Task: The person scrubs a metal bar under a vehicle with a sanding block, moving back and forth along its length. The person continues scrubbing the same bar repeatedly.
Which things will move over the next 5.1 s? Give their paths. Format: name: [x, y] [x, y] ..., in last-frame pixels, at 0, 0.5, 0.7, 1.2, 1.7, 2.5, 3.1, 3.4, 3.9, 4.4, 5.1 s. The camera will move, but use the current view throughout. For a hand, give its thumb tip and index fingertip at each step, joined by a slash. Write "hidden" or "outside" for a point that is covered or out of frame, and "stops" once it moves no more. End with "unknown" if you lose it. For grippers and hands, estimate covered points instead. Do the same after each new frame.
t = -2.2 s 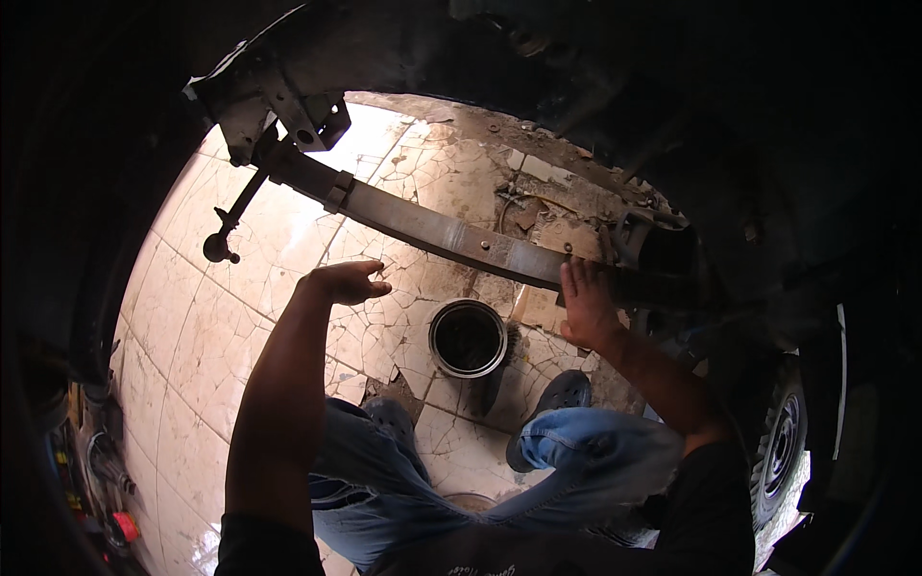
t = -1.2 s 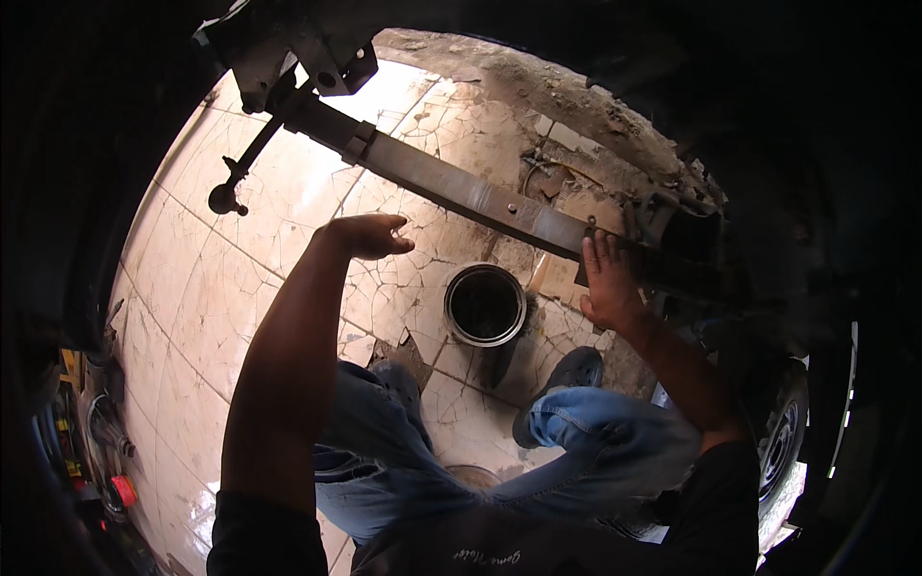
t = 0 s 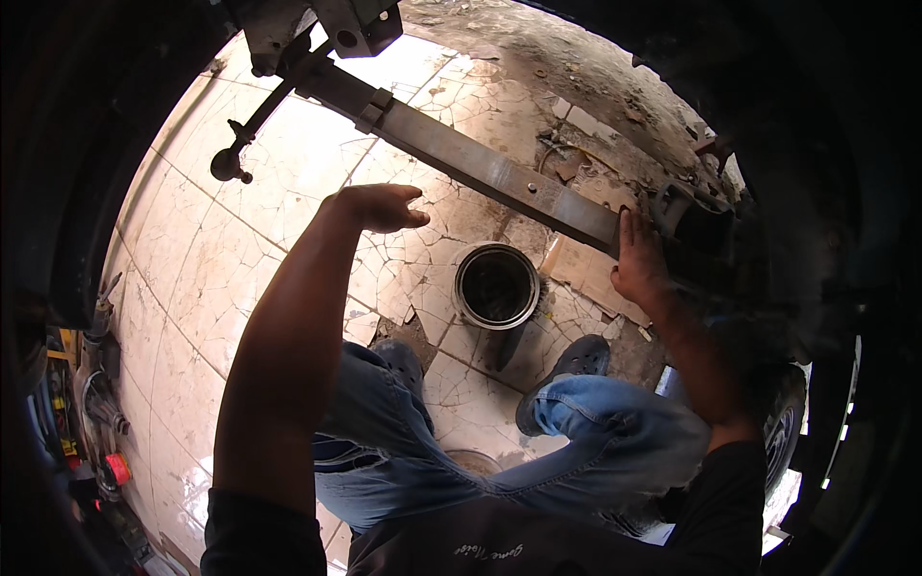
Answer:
dark sandpaper pad: [631, 238] [604, 247] [633, 236] [616, 235] [592, 245] [616, 231] [567, 232] [563, 215] [575, 209] [549, 224] [555, 213]
right hand: [613, 268]/[623, 213] [596, 276]/[603, 218] [613, 270]/[621, 213] [598, 275]/[605, 215] [590, 278]/[592, 217] [602, 267]/[612, 206] [564, 265]/[567, 202] [553, 254]/[558, 188] [555, 250]/[559, 184] [540, 256]/[544, 194] [546, 249]/[550, 187]

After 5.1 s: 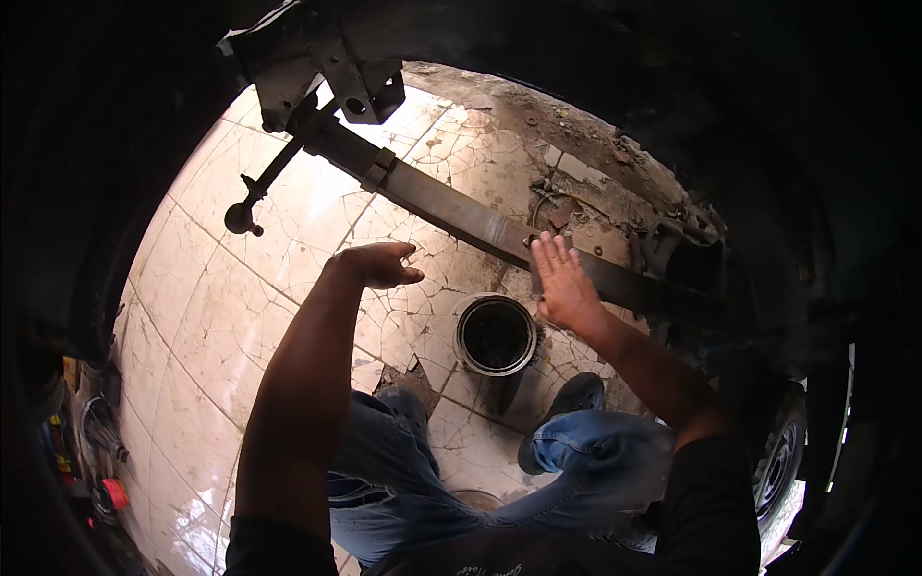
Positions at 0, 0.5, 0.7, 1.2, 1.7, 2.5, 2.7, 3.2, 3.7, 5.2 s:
dark sandpaper pad: [550, 264] [585, 265] [589, 266] [573, 268] [567, 266] [557, 262] [540, 267] [550, 264] [560, 257] [536, 266]
left hand: [423, 278]/[412, 246] [431, 264]/[420, 223] [434, 262]/[422, 213] [436, 275]/[423, 218] [435, 273]/[425, 220] [427, 278]/[422, 233] stops
right hand: [543, 298]/[545, 239] [558, 297]/[575, 243] [559, 301]/[576, 244] [558, 304]/[561, 247] unknown

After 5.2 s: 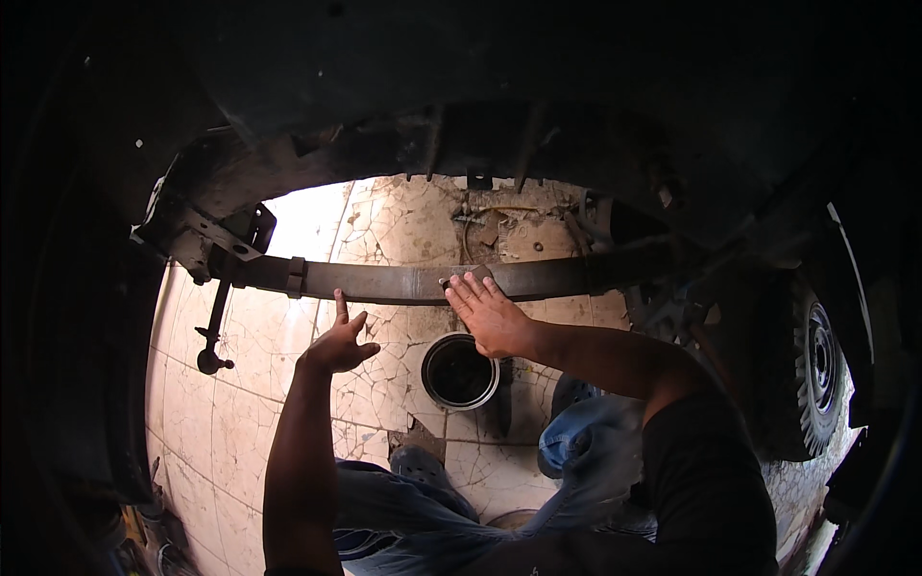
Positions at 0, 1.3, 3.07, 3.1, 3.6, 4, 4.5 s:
dark sandpaper pad: [471, 294] [484, 288] [566, 293] [566, 291] [559, 264] [561, 263] [525, 286]
right hand: [483, 335]/[453, 287] [493, 327]/[466, 272] [576, 326]/[548, 275] [576, 325]/[549, 273] [557, 307]/[537, 255] [555, 300]/[538, 250] [534, 316]/[520, 263]

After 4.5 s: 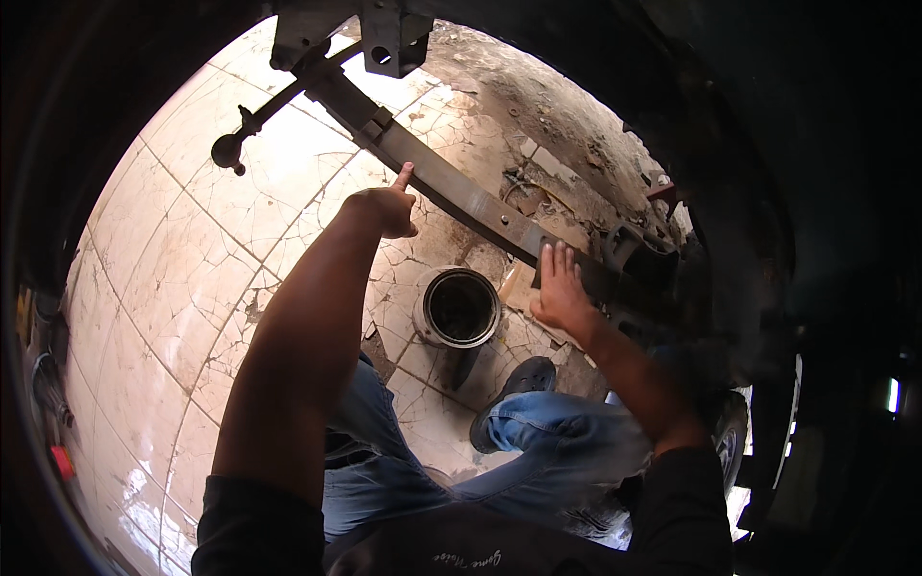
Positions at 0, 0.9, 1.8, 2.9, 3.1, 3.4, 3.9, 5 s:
dark sandpaper pad: [553, 268] [595, 269] [577, 258] [542, 252] [558, 255] [567, 255] [572, 266] [581, 263]
right hand: [545, 296]/[561, 247] [574, 292]/[587, 248] [556, 286]/[567, 230] [535, 284]/[534, 233] [537, 282]/[543, 233] [553, 278]/[556, 234] [550, 285]/[558, 245] [566, 288]/[574, 244]

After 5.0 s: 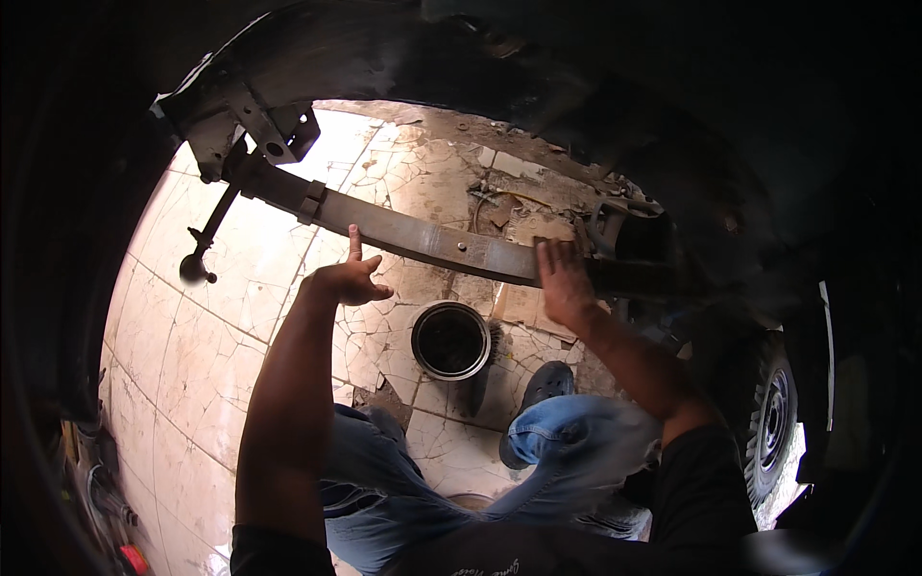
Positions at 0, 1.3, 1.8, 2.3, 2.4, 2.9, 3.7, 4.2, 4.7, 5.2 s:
dark sandpaper pad: [556, 261] [578, 265] [573, 264] [541, 268] [551, 272] [556, 298] [414, 228] [435, 232] stops
left hand: [389, 296]/[370, 261] [392, 295]/[373, 262] [390, 295]/[373, 262] [379, 293]/[363, 259] [367, 299]/[351, 265] [453, 318]/[437, 272] [414, 223]/[420, 205] [441, 278]/[448, 221] [422, 283]/[442, 228] [428, 283]/[445, 228]
right hand: [550, 290]/[543, 244] [564, 292]/[566, 253] [558, 294]/[566, 252] [549, 284]/[537, 258] [552, 282]/[545, 264] [566, 301]/[562, 285] [561, 327]/[561, 292] [552, 357]/[550, 314] [559, 326]/[562, 286] [603, 300]/[609, 260]

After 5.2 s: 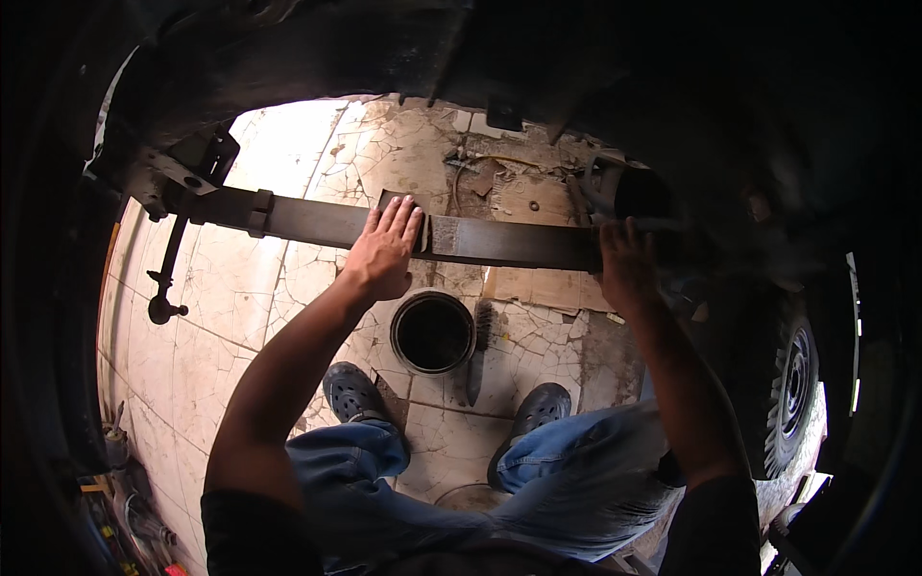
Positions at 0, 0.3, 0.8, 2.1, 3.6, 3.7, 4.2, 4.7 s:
dark sandpaper pad: [401, 222] [403, 239] [405, 243] [399, 226] [401, 233] [398, 252] [398, 241] [401, 233]
left hand: [404, 273]/[415, 210] [404, 284]/[416, 223] [399, 280]/[417, 230] [425, 278]/[410, 213] [413, 274]/[412, 220] [406, 288]/[410, 231] [412, 286]/[413, 222] [415, 281]/[416, 218]
right hand: [604, 273]/[608, 226] [610, 269]/[610, 227] [536, 260]/[533, 229] [500, 263]/[503, 260] [500, 262]/[504, 259] [500, 261]/[504, 257] [500, 258]/[503, 252] [502, 259]/[513, 240]

